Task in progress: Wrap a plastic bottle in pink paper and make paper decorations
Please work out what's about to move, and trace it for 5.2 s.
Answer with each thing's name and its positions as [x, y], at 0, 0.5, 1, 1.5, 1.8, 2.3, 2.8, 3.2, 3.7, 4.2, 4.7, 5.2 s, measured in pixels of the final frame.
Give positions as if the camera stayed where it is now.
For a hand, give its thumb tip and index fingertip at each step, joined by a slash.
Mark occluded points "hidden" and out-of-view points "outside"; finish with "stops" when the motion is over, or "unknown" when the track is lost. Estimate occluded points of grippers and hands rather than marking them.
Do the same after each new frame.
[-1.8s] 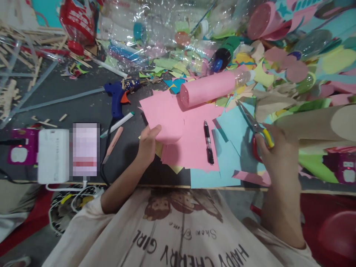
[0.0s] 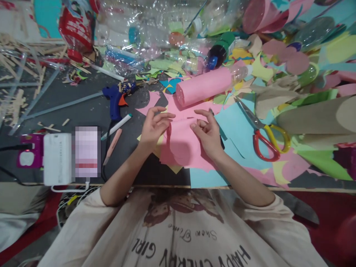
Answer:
red and yellow scissors: [260, 128] [260, 128] [260, 128] [259, 127] [260, 128] [259, 127] [258, 130] [233, 135] [223, 135] [227, 129] [227, 123] [232, 125]
rounded pink paper cutout: [182, 133] [177, 130] [179, 122] [176, 120] [175, 120] [173, 120] [172, 119] [175, 121] [179, 121] [173, 117] stops
left hand: [170, 125]/[164, 112] [166, 122]/[161, 122] [174, 130]/[176, 119] [170, 129]/[174, 118] [168, 128]/[174, 119] [171, 126]/[173, 118] [171, 125]/[172, 117] [174, 130]/[176, 121] [177, 133]/[181, 123] [174, 127]/[176, 119] [169, 124]/[172, 116] [167, 125]/[172, 115]
right hand: [190, 122]/[194, 115] [191, 124]/[193, 128] [186, 129]/[185, 119] [256, 137]/[257, 125] [261, 145]/[264, 129] [260, 139]/[260, 123] [248, 136]/[253, 130] [229, 147]/[228, 136] [218, 145]/[214, 134] [222, 138]/[222, 129] [222, 129]/[225, 122] [225, 131]/[229, 126]

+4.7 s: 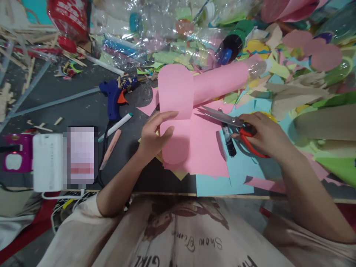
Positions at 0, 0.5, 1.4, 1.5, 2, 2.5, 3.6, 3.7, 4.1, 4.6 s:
red and yellow scissors: [239, 125] [246, 128] [234, 137] [234, 137] [237, 136] [233, 138] [227, 138] stops
rounded pink paper cutout: [176, 115] [177, 118] [186, 121] [187, 121] [188, 119] [191, 122] stops
left hand: [175, 125]/[178, 116] [172, 126]/[178, 114] [184, 135]/[187, 123] [184, 135]/[187, 123] [187, 133]/[189, 116] [188, 137]/[191, 118] stops
right hand: [233, 131]/[235, 123] [237, 135]/[240, 128] [229, 149]/[225, 134] [229, 150]/[226, 134] [235, 146]/[229, 134] [229, 151]/[226, 136] [222, 148]/[221, 135] [221, 148]/[220, 135] [220, 150]/[220, 139] [223, 149]/[221, 138]

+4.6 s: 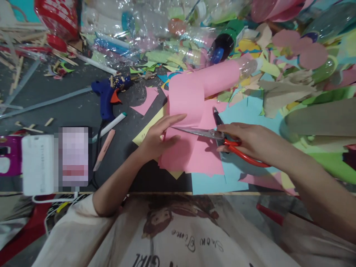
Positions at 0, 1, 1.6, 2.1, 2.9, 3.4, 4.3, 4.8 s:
red and yellow scissors: [221, 137] [274, 128] stops
rounded pink paper cutout: [185, 119] [175, 118] [178, 124] [162, 113] [149, 108] stops
black pen: [219, 125] [219, 125] [221, 130] [206, 131] [167, 128] [158, 124] [158, 131] [158, 131]
light blue paper piece: [234, 159] [234, 159] [234, 159] [234, 159] [229, 154] [231, 151] [242, 146] [222, 155]
left hand: [182, 138]/[186, 117] [165, 123]/[171, 116] [159, 128]/[169, 127] [166, 126]/[169, 116] [178, 137]/[184, 134] [167, 133]/[178, 126] [223, 170]/[227, 151] [201, 149]/[205, 141]
right hand: [216, 147]/[215, 137] [236, 137]/[233, 129] [227, 139]/[225, 139] [202, 147]/[206, 139] [234, 137]/[232, 136] [200, 171]/[196, 161] [223, 161]/[221, 160] [225, 151]/[227, 133]

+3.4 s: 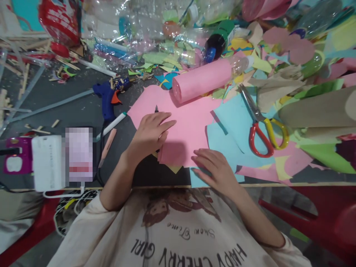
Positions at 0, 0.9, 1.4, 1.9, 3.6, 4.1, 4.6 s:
black pen: [157, 122] [157, 130] stops
light blue paper piece: [225, 145] [234, 139] [216, 149] [188, 136] [210, 130] [208, 128] [208, 128]
large pink paper sheets: [188, 135] [188, 135] [188, 135] [188, 135] [188, 135] [175, 137] [197, 152]
left hand: [165, 130]/[176, 124] [218, 163]/[223, 145] [198, 144]/[202, 137] [159, 145]/[158, 131] [193, 135]/[190, 118] [178, 160]/[184, 153] [181, 140]/[177, 143]
right hand: [198, 166]/[194, 156] [220, 155]/[217, 154] [221, 146]/[223, 129] [217, 147]/[218, 133] [225, 151]/[222, 132] [200, 168]/[197, 146] [202, 166]/[195, 163]

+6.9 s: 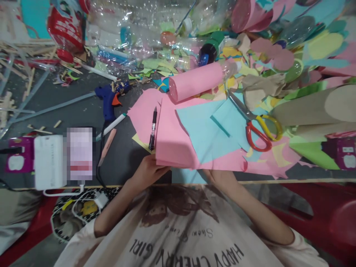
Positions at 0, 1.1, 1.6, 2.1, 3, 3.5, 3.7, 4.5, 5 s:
rounded pink paper cutout: [144, 110] [144, 110] [144, 110] [144, 110] [147, 104] [146, 107] [140, 102] [188, 124] [187, 121]
large pink paper sheets: [179, 143] [165, 122] stops
large beige paper sheet: hidden hidden [116, 139] [214, 138] [219, 142] [221, 144] [220, 143] [219, 150] [220, 151]
right hand: [201, 167]/[197, 164] [167, 192]/[154, 188] [189, 179]/[178, 174] [275, 144]/[266, 137] [182, 139]/[169, 128] [178, 144]/[169, 133] [182, 140]/[174, 134] [195, 138]/[187, 135] [189, 136]/[185, 124]

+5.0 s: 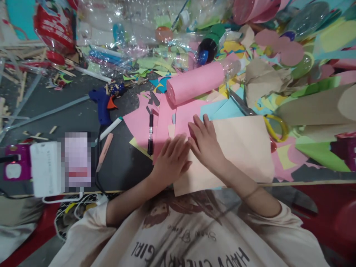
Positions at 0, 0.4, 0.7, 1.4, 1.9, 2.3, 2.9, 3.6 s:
rounded pink paper cutout: [186, 123] [191, 124] [181, 125] [182, 124] [182, 124] [182, 125] [183, 124] [179, 125]
large beige paper sheet: [221, 154] [216, 165] [218, 165] [218, 165] [218, 165] [218, 165] [217, 164] [220, 162]
left hand: [189, 159]/[191, 142] [183, 163]/[183, 143] [183, 164]/[182, 145] [185, 159]/[181, 139] [184, 159]/[183, 140] [185, 158]/[182, 140] [186, 159]/[186, 141] [184, 159]/[183, 141]
right hand: [189, 138]/[185, 125] [193, 147]/[191, 129] [185, 141]/[181, 128] [185, 138]/[181, 128] [185, 138]/[181, 127] [185, 138]/[180, 127] [226, 137]/[224, 141] [238, 123]/[236, 123]

